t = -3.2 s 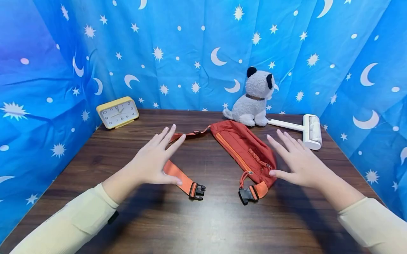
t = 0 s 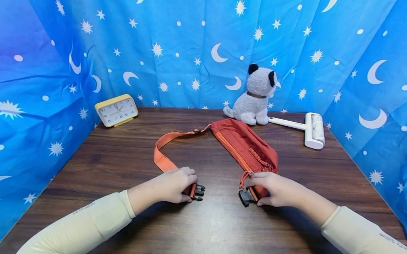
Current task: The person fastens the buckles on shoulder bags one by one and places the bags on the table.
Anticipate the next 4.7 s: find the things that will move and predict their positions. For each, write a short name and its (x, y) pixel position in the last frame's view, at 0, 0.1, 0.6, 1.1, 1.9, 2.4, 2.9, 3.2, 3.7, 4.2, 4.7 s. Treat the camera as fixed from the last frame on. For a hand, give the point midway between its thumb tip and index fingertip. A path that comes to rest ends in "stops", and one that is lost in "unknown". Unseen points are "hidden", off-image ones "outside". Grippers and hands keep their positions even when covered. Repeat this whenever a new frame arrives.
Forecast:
left hand: (195, 193) (195, 193) (195, 193) (197, 191) (199, 188) (201, 188) (204, 189) (205, 188) (208, 189) (210, 190) (212, 189)
right hand: (254, 195) (253, 195) (253, 196) (254, 195) (250, 193) (248, 192) (247, 191) (246, 191) (245, 191) (243, 190) (241, 190)

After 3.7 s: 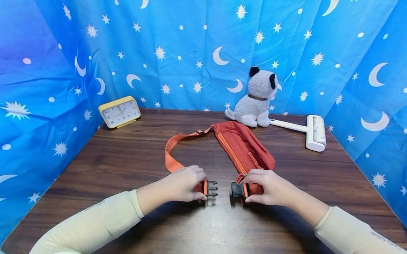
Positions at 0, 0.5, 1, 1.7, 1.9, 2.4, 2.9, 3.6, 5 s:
left hand: (209, 190) (211, 191) (213, 191) (215, 192) (215, 192) (215, 191) (216, 192) (217, 191) (218, 189)
right hand: (246, 192) (244, 191) (242, 191) (240, 191) (238, 191) (237, 191) (235, 192) (234, 191) (232, 189)

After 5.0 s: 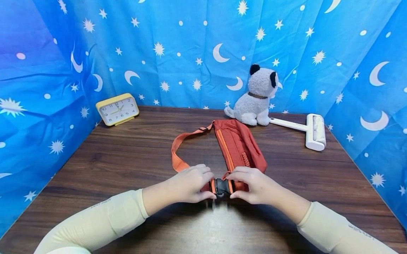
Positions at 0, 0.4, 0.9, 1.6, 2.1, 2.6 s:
left hand: (217, 188) (218, 189) (217, 190) (214, 193) stops
right hand: (231, 188) (231, 189) (230, 189) (228, 192) (227, 195) (227, 197)

